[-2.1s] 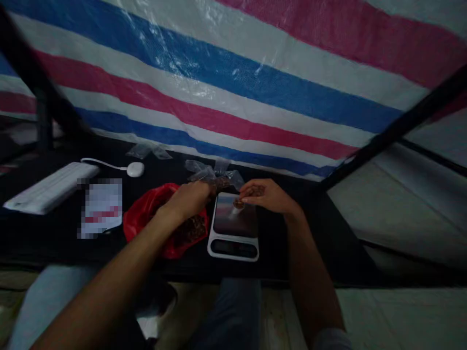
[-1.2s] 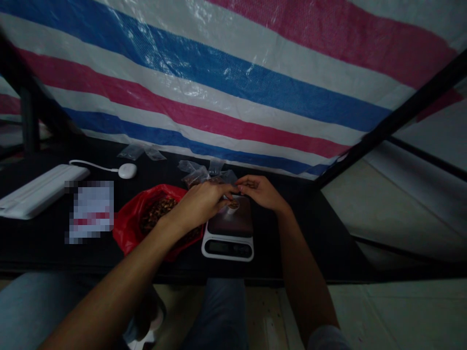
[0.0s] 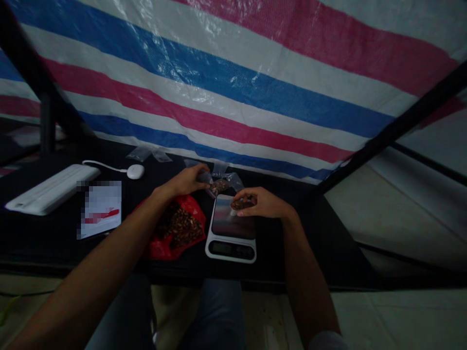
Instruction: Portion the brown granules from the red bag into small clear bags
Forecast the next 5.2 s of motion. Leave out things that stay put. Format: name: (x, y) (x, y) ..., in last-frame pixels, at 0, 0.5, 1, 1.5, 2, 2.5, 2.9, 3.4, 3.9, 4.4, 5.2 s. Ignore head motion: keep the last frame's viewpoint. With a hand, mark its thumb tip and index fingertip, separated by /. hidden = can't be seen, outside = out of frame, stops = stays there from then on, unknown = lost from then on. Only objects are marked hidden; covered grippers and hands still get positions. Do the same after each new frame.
small clear measuring cup: (237, 205) (240, 194) (237, 196) (233, 198) (239, 190) (240, 203) hidden hidden hidden hidden hidden
small clear zip bag: (204, 178) (212, 183) (219, 199) (218, 199) (216, 196) (217, 199) (218, 203) (212, 200) (216, 204) (210, 187) (193, 181)
left hand: (211, 185)/(210, 172) (211, 187)/(221, 176) (229, 211)/(230, 187) (229, 210)/(228, 183) (227, 205)/(222, 176) (226, 205)/(220, 176) (216, 192)/(220, 190) (208, 189)/(208, 194) (215, 195)/(217, 198) (201, 171)/(202, 174) unknown
right hand: (237, 215)/(233, 204) (238, 201)/(237, 189) (233, 205)/(229, 191) (229, 204)/(224, 190) (241, 199)/(240, 181) (230, 207)/(229, 201) (231, 195)/(231, 198) (227, 194)/(227, 198) (223, 198)/(223, 201) (236, 182)/(236, 187) (192, 212)/(194, 199)

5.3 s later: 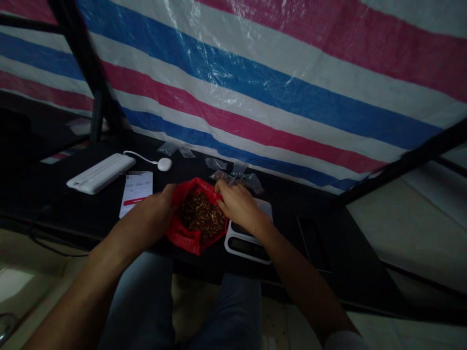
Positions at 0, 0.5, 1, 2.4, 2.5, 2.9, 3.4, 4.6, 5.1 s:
left hand: (179, 203)/(179, 194) (187, 203)/(184, 204) (191, 222)/(196, 206) (200, 215)/(205, 206) (200, 215)/(205, 206) (203, 216)/(209, 200) (194, 211)/(194, 205) (204, 207)/(211, 209) (205, 208)/(212, 209)
right hand: (219, 200)/(216, 194) (224, 195)/(214, 197) (205, 215)/(199, 209) (252, 195)/(246, 194) (258, 200)/(252, 199) (257, 207)/(250, 207) (252, 203)/(247, 203) (246, 200)/(241, 201) (248, 198)/(245, 200)

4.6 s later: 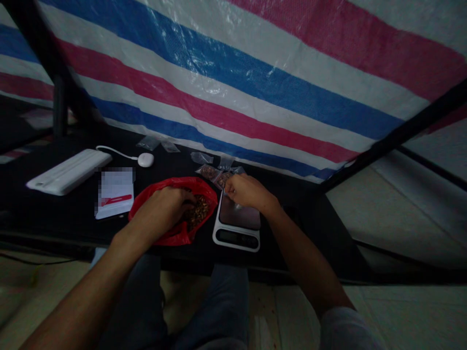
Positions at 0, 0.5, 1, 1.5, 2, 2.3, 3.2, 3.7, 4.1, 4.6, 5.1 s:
small clear measuring cup: (231, 193) (239, 193) (243, 200) (244, 200) (244, 203) (244, 202) (240, 202) stops
left hand: (190, 203)/(198, 204) (191, 203)/(199, 204) (207, 200)/(214, 203) (243, 196)/(247, 204) (244, 200)/(250, 195) (246, 204)/(254, 195) (229, 188)/(236, 189) unknown
right hand: (232, 194)/(228, 194) (234, 191)/(231, 193) (243, 197)/(238, 198) (249, 191)/(247, 190) (251, 200)/(251, 197) (253, 195)/(251, 198) (249, 194)/(245, 194) (251, 187)/(247, 186) (252, 187)/(248, 187) (249, 195)/(247, 195) (246, 197)/(244, 199)

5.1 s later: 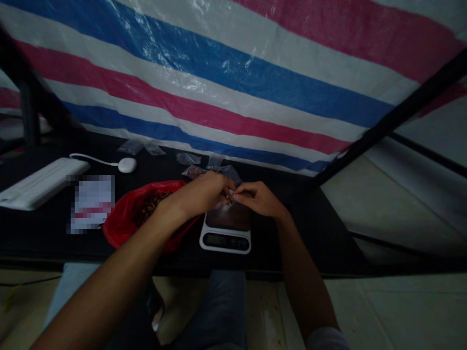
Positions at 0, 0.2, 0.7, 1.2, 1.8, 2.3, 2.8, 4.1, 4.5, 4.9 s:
small clear zip bag: (231, 173) (231, 173) (231, 173) (231, 173) (231, 173) (231, 173) (231, 173) (207, 202) (209, 204) (209, 206)
left hand: (223, 198)/(236, 198) (222, 198)/(238, 195) (224, 194)/(238, 189) (219, 194)/(237, 183) (217, 195)/(235, 182) (217, 193)/(232, 179) (211, 189)/(223, 184) (208, 208)/(209, 189) (213, 209)/(213, 193) (216, 213)/(217, 184)
right hand: (233, 197)/(231, 200) (235, 196)/(233, 196) (236, 196)/(234, 196) (235, 208)/(234, 207) (230, 199)/(227, 199) (246, 182)/(236, 180) (239, 186)/(234, 185) (229, 207)/(227, 192) (227, 208)/(222, 195) (224, 210)/(215, 195)

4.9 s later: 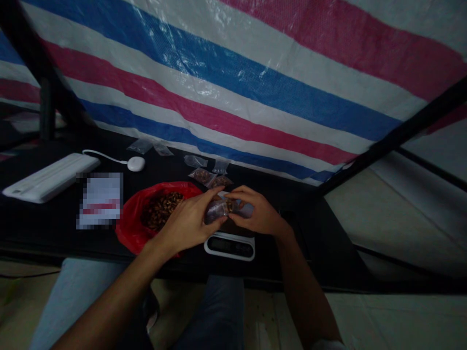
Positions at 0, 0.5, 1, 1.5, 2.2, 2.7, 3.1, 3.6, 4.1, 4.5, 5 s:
small clear zip bag: (217, 209) (217, 210) (210, 194) (217, 210) (261, 186) (252, 183) stops
left hand: (223, 217)/(224, 188) (227, 219)/(227, 186) (217, 200)/(214, 175) (225, 206)/(224, 173) (172, 221)/(181, 202) (191, 219)/(200, 206) unknown
right hand: (231, 215)/(223, 199) (233, 216)/(229, 195) (238, 209)/(235, 194) (230, 211)/(225, 205) (261, 187)/(257, 180) (250, 190)/(245, 181) (247, 191)/(242, 185) (247, 190)/(242, 187) (248, 190)/(242, 186) (249, 191)/(243, 187) (246, 197)/(244, 198)

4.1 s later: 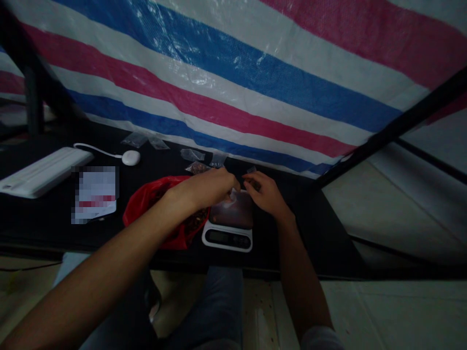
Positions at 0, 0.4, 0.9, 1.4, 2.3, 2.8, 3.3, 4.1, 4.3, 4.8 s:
left hand: (227, 197)/(235, 199) (236, 195)/(246, 196) (223, 184)/(229, 188) (220, 188)/(223, 192) (185, 213)/(191, 204) (179, 222)/(187, 203) (178, 215)/(184, 208) (186, 213)/(190, 207) stops
right hand: (245, 183)/(240, 179) (246, 184)/(240, 180) (243, 189)/(241, 191) (218, 220)/(217, 225) (223, 211)/(220, 211) (222, 197)/(212, 196) (191, 205)/(186, 206) (227, 193)/(222, 191) (225, 195)/(221, 194) (223, 190)/(218, 185)

